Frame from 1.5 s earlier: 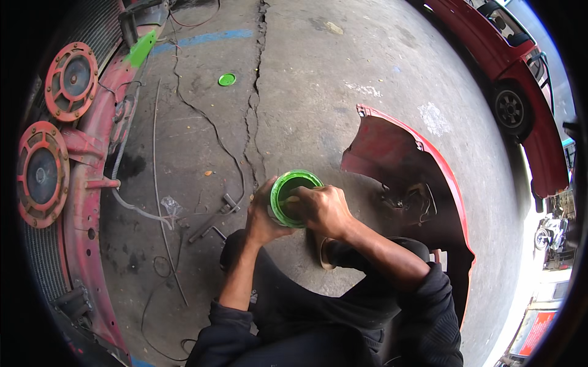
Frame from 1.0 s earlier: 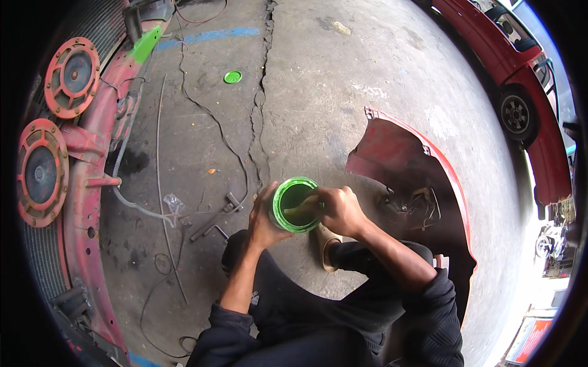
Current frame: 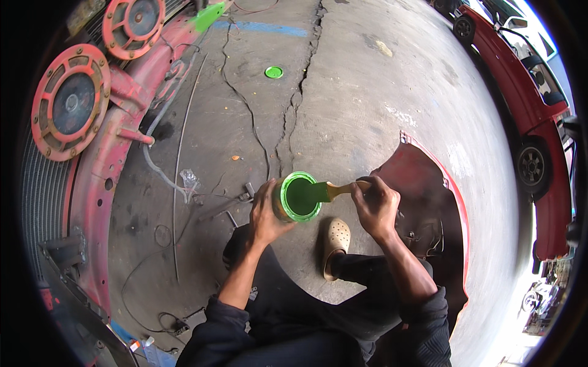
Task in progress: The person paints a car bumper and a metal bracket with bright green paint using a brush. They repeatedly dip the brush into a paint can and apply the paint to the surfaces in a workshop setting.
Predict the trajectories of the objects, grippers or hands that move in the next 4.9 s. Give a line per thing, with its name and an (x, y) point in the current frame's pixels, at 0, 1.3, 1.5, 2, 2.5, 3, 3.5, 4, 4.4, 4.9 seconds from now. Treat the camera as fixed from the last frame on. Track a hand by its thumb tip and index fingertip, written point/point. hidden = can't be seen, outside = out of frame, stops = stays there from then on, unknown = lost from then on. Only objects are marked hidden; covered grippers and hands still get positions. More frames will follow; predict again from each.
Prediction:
open can of green paint: (299, 197) (265, 186) (251, 177) (244, 178) (251, 172) (237, 154) (200, 186) (171, 234) (157, 278) (160, 282)
wooden-handled paintbrush: (336, 190) (316, 164) (303, 147) (276, 151) (289, 140) (283, 79) (251, 133) (236, 144) (180, 215) (136, 234)
left hand: (293, 219)/(272, 179) (268, 213)/(238, 172) (261, 203)/(224, 164) (242, 206)/(211, 162) (250, 199)/(223, 156) (252, 186)/(214, 147) (227, 214)/(177, 185) (205, 257)/(156, 234) (189, 287)/(156, 280) (189, 287)/(150, 287)
right hand: (353, 185)/(359, 183) (342, 136)/(340, 139) (315, 122)/(316, 124) (279, 138)/(287, 141) (293, 130)/(300, 130) (306, 54)/(298, 60) (265, 118)/(271, 118) (248, 146)/(255, 133) (191, 228)/(200, 211) (150, 248)/(157, 233)

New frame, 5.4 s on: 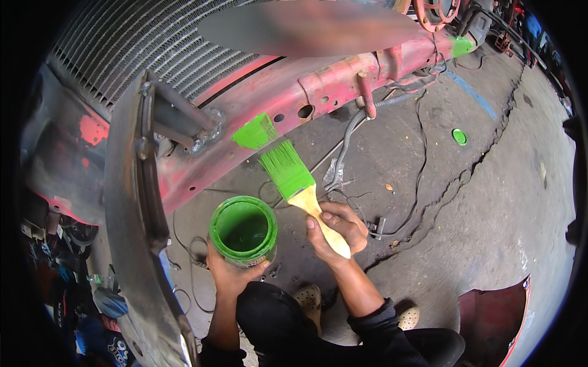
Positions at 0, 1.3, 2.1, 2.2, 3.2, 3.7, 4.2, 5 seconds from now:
open can of green paint: (243, 232) (226, 233) (241, 233) (256, 235) (263, 271) (258, 239) (222, 251) (212, 253)
wooden-handled paintbrush: (304, 197) (237, 210) (353, 182) (377, 197) (323, 227) (305, 236) (273, 230) (345, 191)
left hand: (266, 261)/(227, 229) (255, 257)/(219, 231) (262, 264)/(229, 228) (273, 265)/(240, 227) (265, 289)/(227, 241) (271, 271)/(228, 223) (241, 284)/(202, 240) (232, 282)/(194, 244)
right hand: (304, 214)/(325, 214) (248, 227)/(258, 240) (351, 210)/(383, 205) (401, 210)/(408, 200) (275, 245)/(274, 237) (328, 229)/(340, 219) (302, 251)/(309, 239) (344, 209)/(356, 196)

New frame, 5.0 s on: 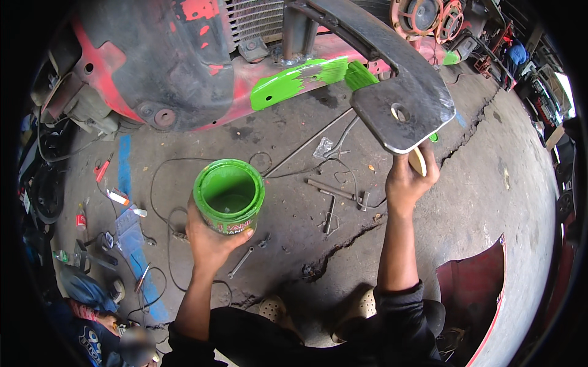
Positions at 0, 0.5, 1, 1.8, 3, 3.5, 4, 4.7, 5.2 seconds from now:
open can of green paint: (229, 196) (249, 165) (270, 141) (278, 134) (256, 138) (274, 159) (275, 163) (267, 167) (269, 166)
wooden-handled paintbrush: (390, 119) (265, 150) (294, 114) (264, 144) (267, 137) (329, 159) (348, 166) (381, 128) (291, 128)
left hand: (248, 229)/(208, 186) (270, 193)/(227, 157) (287, 161)/(248, 132) (292, 158)/(255, 137) (272, 157)/(236, 138) (285, 185)/(256, 147) (282, 189)/(252, 149) (281, 186)/(254, 154) (284, 186)/(257, 154)
right hand: (390, 132)/(397, 124) (276, 173)/(283, 163) (291, 141)/(300, 128) (270, 167)/(277, 154) (268, 159)/(277, 145) (352, 163)/(346, 161) (363, 162)/(358, 162) (395, 148)/(395, 140) (288, 154)/(297, 140)

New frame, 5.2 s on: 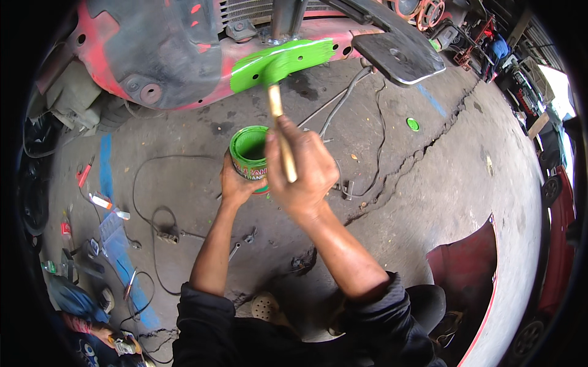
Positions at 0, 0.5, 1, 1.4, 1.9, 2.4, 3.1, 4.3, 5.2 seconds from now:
wooden-handled paintbrush: (277, 106) (326, 86) (343, 90) (267, 132) (373, 90) (387, 99) (358, 86) (352, 90) (354, 96)
right hand: (274, 134)/(284, 119) (323, 107)/(332, 94) (335, 112)/(344, 101) (271, 159)/(283, 141) (379, 104)/(382, 97) (390, 105)/(389, 99) (355, 101)/(365, 94) (344, 103)/(353, 96) (342, 90)/(352, 80)

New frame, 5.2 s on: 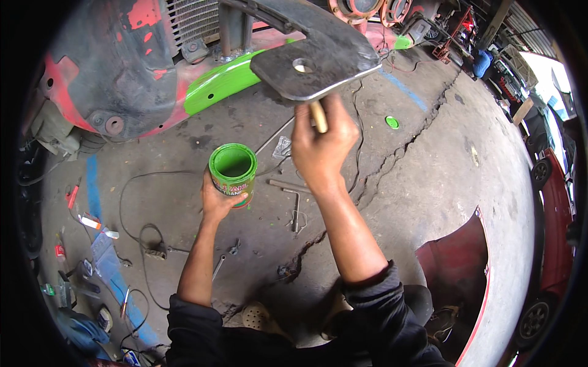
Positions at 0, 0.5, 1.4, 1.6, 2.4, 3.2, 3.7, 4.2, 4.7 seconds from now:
open can of green paint: (232, 173) (240, 172) (246, 171) (243, 172) (233, 176) (237, 172) (238, 173) (237, 175) (234, 177)
wooden-handled paintbrush: (313, 104) (285, 88) (312, 100) (268, 113) (219, 167) (239, 116) (257, 111) (237, 127) (229, 165)
right hand: (300, 99)/(311, 88) (297, 103)/(303, 92) (310, 119)/(319, 112) (269, 138)/(280, 127) (225, 196)/(237, 177) (261, 125)/(263, 116) (290, 122)/(287, 113) (265, 141)/(266, 130) (250, 186)/(256, 173)

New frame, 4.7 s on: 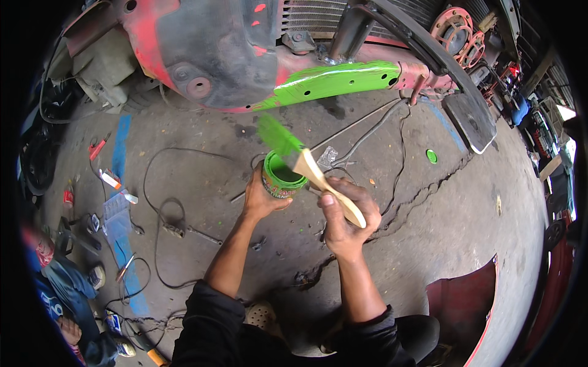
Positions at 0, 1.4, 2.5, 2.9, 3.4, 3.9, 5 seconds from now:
open can of green paint: (283, 175) (283, 173) (274, 170) (279, 173) (263, 168) (266, 168) (261, 166)
wooden-handled paintbrush: (307, 166) (305, 143) (286, 154) (330, 146) (213, 184) (279, 183) (258, 154)
left hand: (289, 198)/(264, 158) (287, 198)/(262, 159) (280, 193)/(263, 165) (284, 195)/(261, 160) (273, 182)/(264, 159) (276, 191)/(245, 158) (279, 189)/(252, 160)
right hand: (325, 192)/(332, 180) (311, 171)/(324, 159) (280, 186)/(291, 172) (311, 179)/(329, 169) (225, 215)/(235, 202) (274, 212)/(288, 198) (241, 184)/(259, 176)

